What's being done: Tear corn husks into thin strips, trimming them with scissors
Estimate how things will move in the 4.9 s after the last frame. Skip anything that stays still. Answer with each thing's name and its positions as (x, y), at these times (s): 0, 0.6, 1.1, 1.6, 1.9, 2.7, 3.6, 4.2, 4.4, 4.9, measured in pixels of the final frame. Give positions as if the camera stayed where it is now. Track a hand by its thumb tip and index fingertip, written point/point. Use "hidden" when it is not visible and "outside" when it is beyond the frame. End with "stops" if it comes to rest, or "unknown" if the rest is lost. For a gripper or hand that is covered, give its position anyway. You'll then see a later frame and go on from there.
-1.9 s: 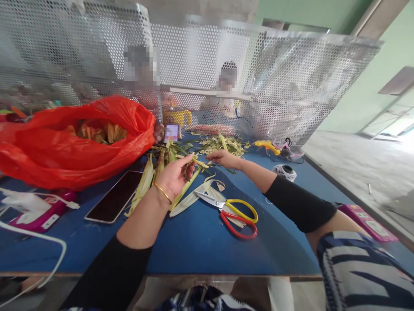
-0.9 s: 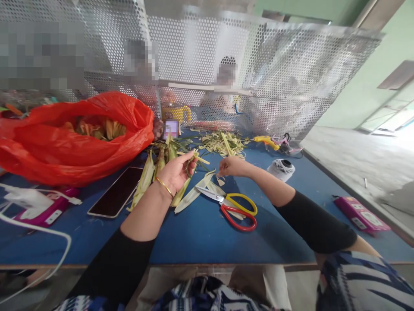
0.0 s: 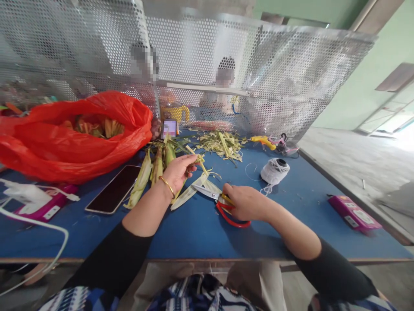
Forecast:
red and yellow scissors: (225, 204) (249, 176) (241, 184) (240, 180) (243, 181) (239, 185) (238, 182) (229, 191) (232, 194) (232, 194)
small green husk piece: (199, 160) (201, 164) (210, 173) (211, 171) (205, 159) (203, 161) (204, 162) (210, 163) (218, 172) (217, 175)
left hand: (198, 157)/(198, 159) (202, 159)/(203, 161) (213, 169)/(214, 172) (214, 165)/(212, 169) (200, 157)/(200, 157) (200, 158)/(201, 159) (200, 158)/(200, 159) (208, 161)/(207, 163) (219, 169)/(217, 172) (224, 181)/(220, 178)
right hand: (228, 208)/(225, 198) (244, 185)/(233, 179) (231, 188)/(224, 187) (232, 182)/(225, 182) (242, 187)/(225, 181) (228, 188)/(223, 184) (227, 183)/(227, 182) (229, 189)/(226, 185) (222, 175)/(220, 170) (217, 174)/(220, 178)

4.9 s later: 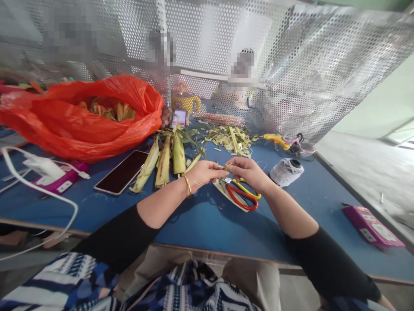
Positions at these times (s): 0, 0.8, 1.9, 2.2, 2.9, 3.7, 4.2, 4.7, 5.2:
red and yellow scissors: (237, 189) (237, 189) (237, 189) (237, 189) (239, 173) (241, 181) (244, 190) stops
pale corn husk leaf: (209, 179) (209, 179) (209, 179) (209, 179) (201, 183) (230, 179) (232, 179) (232, 177) (235, 163)
left hand: (231, 175)/(227, 173) (224, 163)/(220, 164) (206, 144)/(207, 153) (207, 151)/(209, 156) (201, 178)/(201, 178) (232, 171)/(224, 172) (235, 172)/(229, 177) (226, 167)/(229, 172) (208, 158)/(208, 161)
right hand: (224, 167)/(226, 172) (233, 173)/(234, 180) (243, 163)/(240, 167) (237, 181)/(239, 180) (244, 182)/(238, 163) (222, 176)/(229, 181) (224, 175)/(228, 180) (229, 173)/(228, 176) (255, 167)/(256, 171)

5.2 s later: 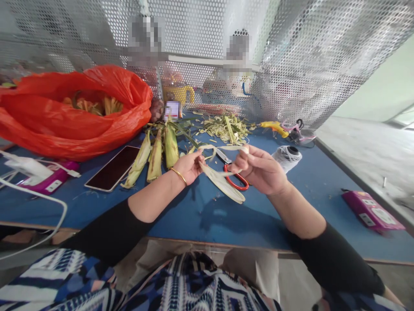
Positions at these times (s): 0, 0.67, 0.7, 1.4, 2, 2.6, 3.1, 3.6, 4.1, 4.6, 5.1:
pale corn husk leaf: (219, 151) (207, 154) (205, 152) (189, 153) (201, 141) (203, 162) (201, 160) (196, 156) (191, 161) (186, 154) (204, 165)
pale corn husk leaf: (226, 186) (228, 189) (228, 188) (226, 169) (220, 163) (222, 164) (220, 157) (219, 156) (221, 154) (200, 157) (218, 166)
left hand: (201, 150)/(200, 152) (226, 159)/(219, 167) (223, 157)/(217, 165) (212, 137)/(202, 152) (221, 156)/(216, 160) (226, 164)/(217, 169) (225, 160)/(216, 166) (215, 159)/(208, 161) (201, 155)/(200, 156) (194, 152)/(198, 150) (224, 160)/(220, 167)
right hand: (246, 156)/(248, 160) (217, 171)/(222, 171) (218, 170)/(221, 171) (223, 165)/(225, 167) (218, 166)/(224, 171) (219, 167)/(221, 168) (226, 162)/(227, 166) (231, 154)/(232, 164) (237, 150)/(244, 160) (354, 113)/(357, 121) (221, 161)/(226, 166)

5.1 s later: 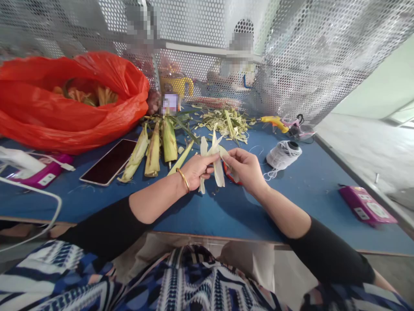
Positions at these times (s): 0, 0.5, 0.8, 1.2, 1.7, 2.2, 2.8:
pale corn husk leaf: (204, 159) (202, 157) (191, 151) (189, 147) (194, 148) (195, 147) (198, 148)
pale corn husk leaf: (218, 161) (216, 161) (208, 155) (203, 153) (208, 157) (210, 153) (212, 155)
left hand: (223, 154)/(220, 161) (225, 155)/(221, 161) (213, 144)/(209, 149) (211, 140)/(207, 146) (216, 144)/(215, 149) (216, 143)/(211, 150) (215, 142)/(220, 152)
right hand: (221, 155)/(225, 161) (216, 158)/(226, 169) (217, 165)/(221, 169) (224, 157)/(224, 155) (217, 166)/(215, 165) (218, 161)/(224, 164) (210, 168)/(218, 169)

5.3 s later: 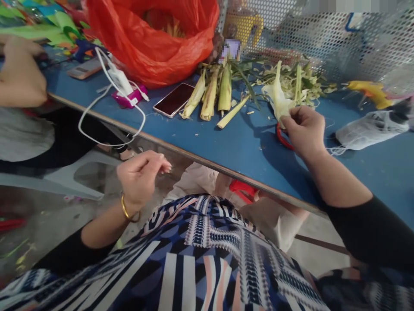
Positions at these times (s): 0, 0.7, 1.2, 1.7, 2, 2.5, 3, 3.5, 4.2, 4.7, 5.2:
red and yellow scissors: (285, 134) (285, 134) (285, 134) (285, 134) (285, 134) (285, 134) (285, 134) (285, 134) (286, 128) (304, 108) (303, 107)
pale corn husk leaf: (278, 99) (276, 99) (285, 97) (295, 74) (297, 81) (301, 92) (286, 93) (297, 100) (275, 92) (263, 80) (268, 80)
pale corn husk leaf: (278, 99) (276, 99) (285, 97) (295, 74) (297, 81) (301, 92) (286, 93) (297, 100) (275, 92) (263, 80) (268, 80)
right hand: (282, 122)/(286, 123) (279, 123)/(283, 125) (286, 119)/(288, 122) (301, 95)/(298, 99) (298, 100)/(289, 104) (315, 90)/(311, 91) (316, 90)/(313, 94) (312, 89)/(305, 95) (289, 133)/(288, 125) (290, 109)/(290, 105) (289, 108)/(287, 108)

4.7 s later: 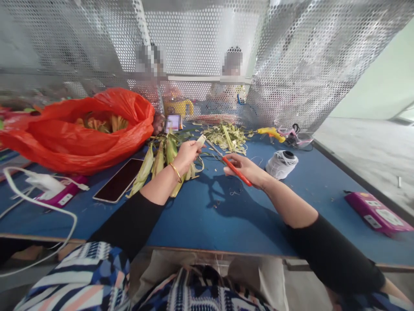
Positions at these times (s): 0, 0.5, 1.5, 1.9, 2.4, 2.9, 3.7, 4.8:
red and yellow scissors: (230, 165) (228, 166) (229, 167) (234, 171) (238, 178) (238, 178) (238, 178) (234, 172)
pale corn husk leaf: (197, 148) (199, 147) (199, 151) (203, 162) (215, 151) (212, 152) (220, 161) (200, 177)
pale corn husk leaf: (197, 148) (199, 147) (199, 151) (203, 162) (215, 151) (212, 152) (220, 161) (200, 177)
left hand: (202, 143)/(204, 148) (205, 144)/(206, 149) (208, 143)/(206, 152) (209, 137)/(210, 141) (222, 137)/(222, 142) (205, 142)/(206, 145) (223, 159)/(221, 174) (217, 162)/(217, 168)
right hand: (220, 170)/(222, 163) (218, 171)/(221, 165) (216, 164)/(221, 170) (235, 170)/(237, 168) (206, 154)/(210, 152) (224, 154)/(225, 167) (222, 163)/(223, 173) (241, 178)/(240, 174)

